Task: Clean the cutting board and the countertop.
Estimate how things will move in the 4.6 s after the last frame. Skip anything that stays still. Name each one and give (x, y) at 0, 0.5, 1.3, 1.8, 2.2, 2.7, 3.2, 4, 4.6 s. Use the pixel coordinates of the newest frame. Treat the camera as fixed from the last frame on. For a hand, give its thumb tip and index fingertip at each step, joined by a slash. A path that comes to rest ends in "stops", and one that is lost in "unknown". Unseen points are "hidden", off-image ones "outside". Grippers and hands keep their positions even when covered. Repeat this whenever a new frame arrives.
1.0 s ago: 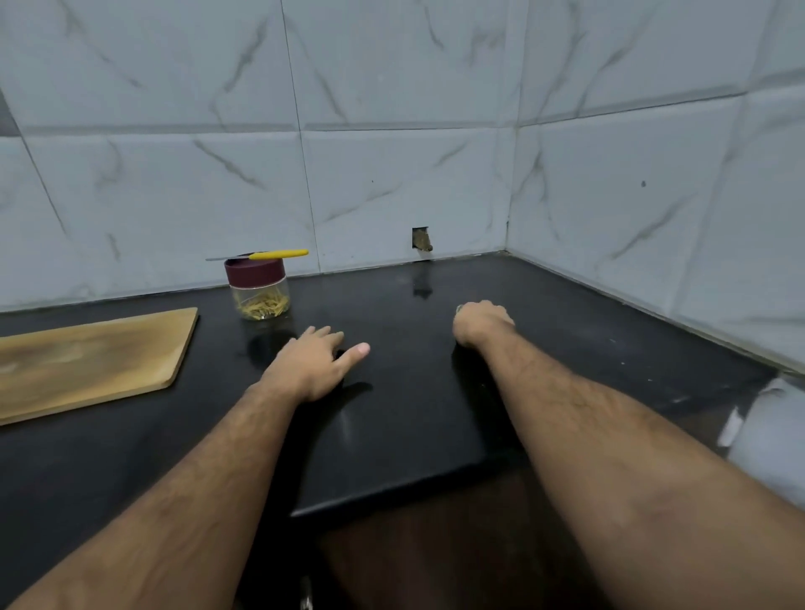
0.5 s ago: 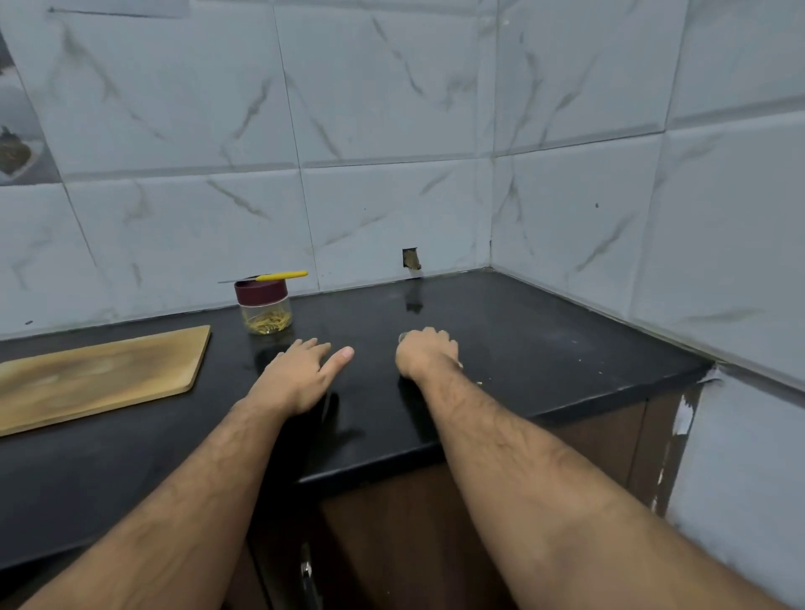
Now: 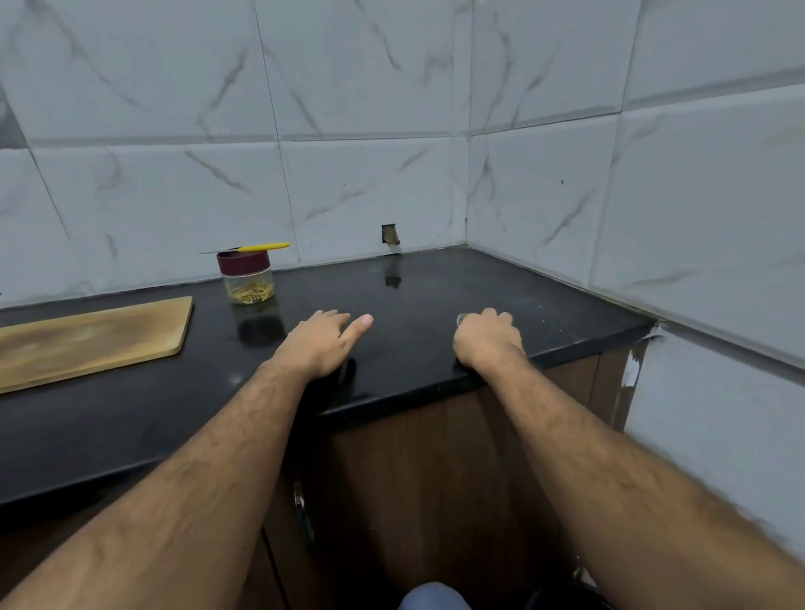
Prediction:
checkered cloth: (462, 321) (401, 326) (382, 308) (402, 278) (469, 309) (402, 303) (357, 320) (356, 277) (346, 268)
left hand: (365, 318)/(349, 338) (367, 318)/(361, 323) (350, 304)/(340, 315) (350, 294)/(334, 305) (372, 305)/(351, 319) (373, 283)/(372, 315) (333, 280)/(342, 290) (341, 273)/(336, 267) (332, 264)/(328, 263)
right hand: (473, 336)/(471, 327) (413, 341)/(408, 331) (398, 316)/(384, 318) (408, 284)/(409, 279) (477, 320)/(477, 314) (402, 300)/(410, 245) (346, 301)/(384, 288) (353, 267)/(362, 259) (358, 259)/(358, 260)

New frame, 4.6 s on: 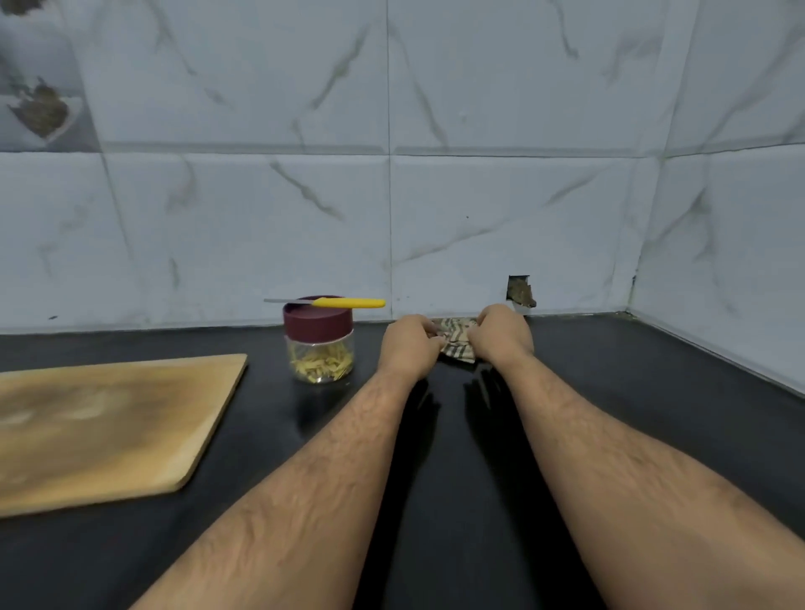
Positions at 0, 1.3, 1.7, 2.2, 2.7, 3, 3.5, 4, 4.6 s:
wooden cutting board: (82, 425) (91, 426) (80, 439) (226, 467) (406, 518) (414, 531) (393, 537) (365, 545) (365, 545)
left hand: (441, 338)/(434, 333) outside outside outside (207, 529)/(172, 522) (220, 545)/(178, 545) (191, 562)/(149, 571) (254, 311)/(277, 361) (263, 281)/(312, 314)
right hand: (478, 331)/(476, 331) (188, 401)/(214, 389) (191, 411)/(216, 395) (375, 448)/(395, 429) (590, 512)/(593, 496) (599, 526)/(595, 501) (573, 535)/(565, 487) (384, 344)/(393, 352) (339, 360)/(342, 337)

